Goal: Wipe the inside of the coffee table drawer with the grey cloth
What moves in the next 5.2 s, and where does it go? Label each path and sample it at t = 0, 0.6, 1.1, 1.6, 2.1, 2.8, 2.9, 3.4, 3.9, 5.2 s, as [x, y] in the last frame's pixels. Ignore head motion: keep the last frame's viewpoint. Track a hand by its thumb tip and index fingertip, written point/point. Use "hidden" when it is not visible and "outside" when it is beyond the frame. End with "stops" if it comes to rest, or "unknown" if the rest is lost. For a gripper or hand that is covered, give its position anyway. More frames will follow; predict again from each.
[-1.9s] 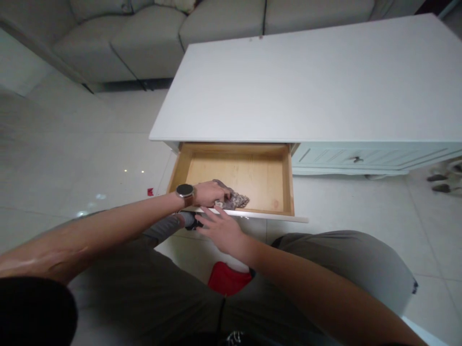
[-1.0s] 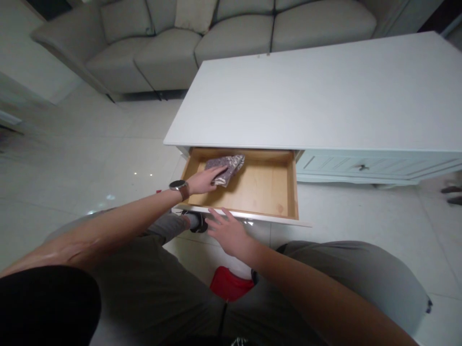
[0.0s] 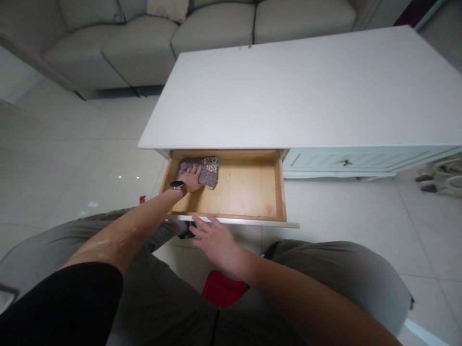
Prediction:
right hand: [200, 245]/[194, 244] [221, 221]/[217, 216] stops

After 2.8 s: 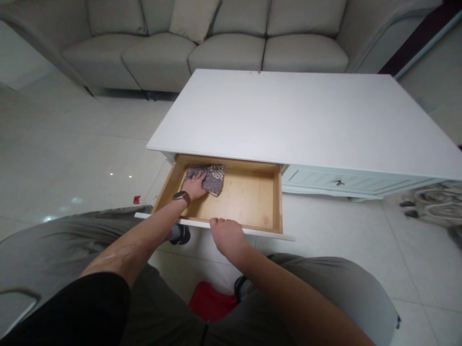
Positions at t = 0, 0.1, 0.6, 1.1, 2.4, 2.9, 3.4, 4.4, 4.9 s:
grey patterned cloth: [206, 179] [206, 179] [206, 179] [206, 179] [206, 179] [207, 178] [206, 179] [200, 178] [225, 181]
left hand: [208, 189]/[207, 173] [208, 189]/[207, 173] [208, 188]/[207, 173] [208, 188]/[207, 173] [207, 189]/[206, 173] [207, 189]/[207, 173] [208, 189]/[206, 173] [200, 188]/[202, 171] [222, 190]/[227, 177]

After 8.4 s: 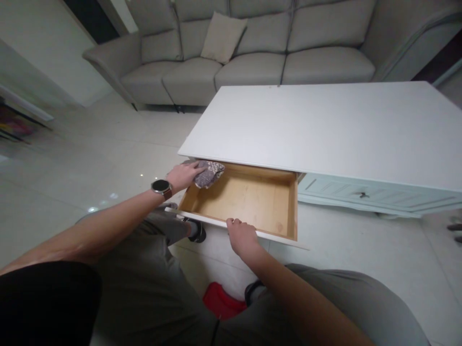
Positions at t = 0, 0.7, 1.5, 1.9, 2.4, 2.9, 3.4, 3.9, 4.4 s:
grey patterned cloth: [205, 172] [200, 171] [191, 190] [187, 186] [190, 184] stops
left hand: [195, 178]/[206, 170] [209, 181]/[207, 176] [190, 197]/[195, 198] [182, 190]/[194, 174] [185, 189]/[199, 177] stops

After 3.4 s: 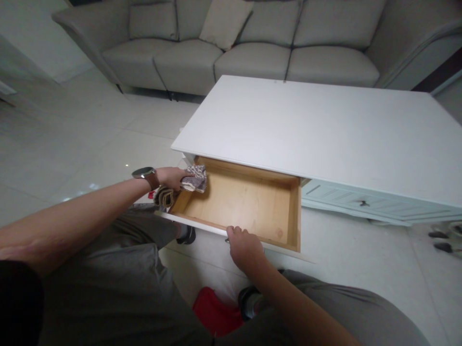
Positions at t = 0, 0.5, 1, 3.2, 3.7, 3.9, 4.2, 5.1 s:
grey patterned cloth: [185, 184] [185, 183] [185, 183] [213, 172] [247, 177] [275, 184] [281, 188] [214, 174]
left hand: [178, 188]/[194, 176] [177, 189]/[194, 177] [178, 189]/[194, 176] [218, 173]/[211, 165] [254, 178]/[251, 172] [280, 187]/[280, 182] [285, 196]/[287, 191] [227, 178]/[226, 176]

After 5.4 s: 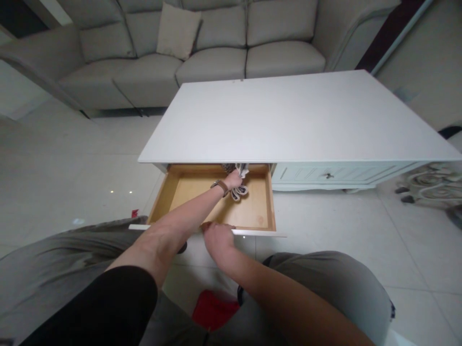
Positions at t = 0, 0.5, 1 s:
grey patterned cloth: [237, 180] [263, 191] [264, 210]
left hand: [242, 181]/[245, 175] [261, 200]/[275, 188] [256, 214]/[278, 215]

